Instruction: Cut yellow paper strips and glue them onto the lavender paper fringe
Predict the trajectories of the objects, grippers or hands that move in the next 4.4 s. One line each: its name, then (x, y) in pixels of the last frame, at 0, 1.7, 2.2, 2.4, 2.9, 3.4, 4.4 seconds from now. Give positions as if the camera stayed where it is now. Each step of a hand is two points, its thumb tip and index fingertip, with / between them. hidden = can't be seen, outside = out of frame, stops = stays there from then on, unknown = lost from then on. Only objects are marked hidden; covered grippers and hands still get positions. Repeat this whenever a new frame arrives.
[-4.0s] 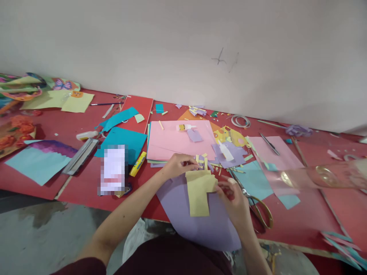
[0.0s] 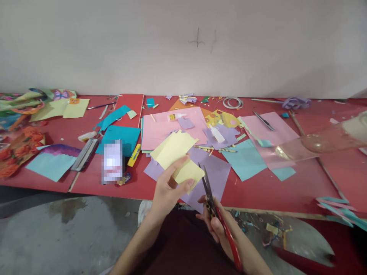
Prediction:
pale yellow paper sheet: (179, 157) (180, 154) (182, 153) (182, 152) (183, 151) (185, 151) (189, 153)
red-handled scissors: (214, 212) (211, 205) (210, 204) (211, 203) (209, 205) (209, 205) (211, 210)
left hand: (194, 179)/(188, 159) (198, 180)/(189, 153) (197, 179)/(189, 151) (197, 180)/(190, 151) (194, 181)/(193, 152) (193, 180)/(196, 153) (190, 183)/(201, 156)
right hand: (208, 216)/(198, 202) (202, 203)/(196, 199) (202, 202)/(195, 200) (202, 203)/(195, 202) (200, 205)/(196, 208) (200, 205)/(198, 210) (202, 212)/(194, 207)

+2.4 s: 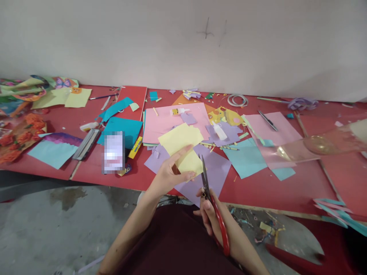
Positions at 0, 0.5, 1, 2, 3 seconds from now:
pale yellow paper sheet: (183, 146) (185, 145) (187, 145) (191, 146) (196, 149)
left hand: (198, 173)/(192, 145) (194, 174)/(195, 146) (194, 174)/(197, 147) (191, 176)/(203, 150) (183, 182)/(206, 159)
right hand: (201, 196)/(194, 196) (199, 198)/(195, 201) (200, 198)/(196, 203) (201, 205)/(192, 201) unknown

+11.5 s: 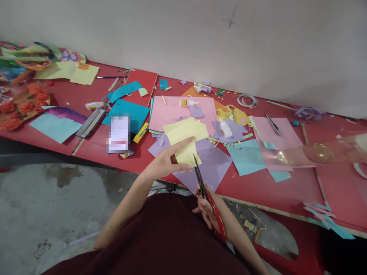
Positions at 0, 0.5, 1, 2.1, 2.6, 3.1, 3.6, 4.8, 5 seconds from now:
pale yellow paper sheet: (185, 138) (183, 137) (176, 136) (167, 141) (181, 143) (181, 145) (171, 143) (175, 142) (181, 137)
red-handled scissors: (206, 196) (207, 194) (210, 191) (213, 168) (219, 165) (219, 166) (230, 163) (216, 188) (208, 195)
left hand: (193, 169)/(195, 137) (193, 167)/(192, 137) (188, 158)/(179, 130) (181, 158)/(169, 135) (192, 166)/(186, 141) (193, 168)/(186, 141) (183, 159)/(173, 136) (183, 159)/(183, 143) (187, 158)/(191, 143)
right hand: (197, 197)/(190, 191) (195, 194)/(191, 190) (202, 197)/(197, 191) (202, 168)/(204, 164) (199, 165)/(209, 161) (200, 166)/(210, 163) (210, 161)/(220, 159) (204, 187)/(203, 186) (200, 200)/(196, 193)

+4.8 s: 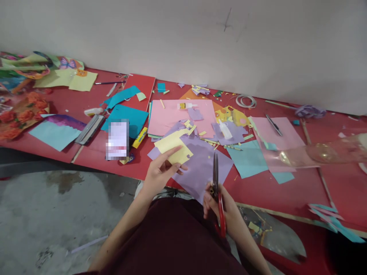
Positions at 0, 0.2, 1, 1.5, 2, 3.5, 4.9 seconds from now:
pale yellow paper sheet: (174, 147) (179, 142) (183, 132) (192, 138) (191, 137) (183, 141) (191, 139)
red-handled scissors: (217, 193) (210, 201) (205, 208) (205, 203) stops
left hand: (182, 164)/(182, 148) (186, 163)/(190, 148) (189, 161)/(193, 139) (194, 170)/(200, 144) (194, 171)/(199, 145) (199, 174)/(196, 148) (193, 172)/(198, 144)
right hand: (205, 192)/(204, 191) (202, 206)/(197, 198) (202, 220)/(193, 206) (202, 216)/(189, 198) (202, 212)/(188, 195) (202, 203)/(189, 199) (197, 204)/(189, 200)

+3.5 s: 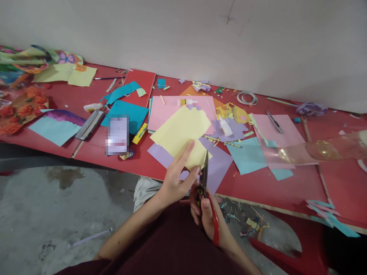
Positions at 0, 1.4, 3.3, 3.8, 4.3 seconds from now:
pale yellow paper sheet: (183, 136) (192, 134) (185, 132) stops

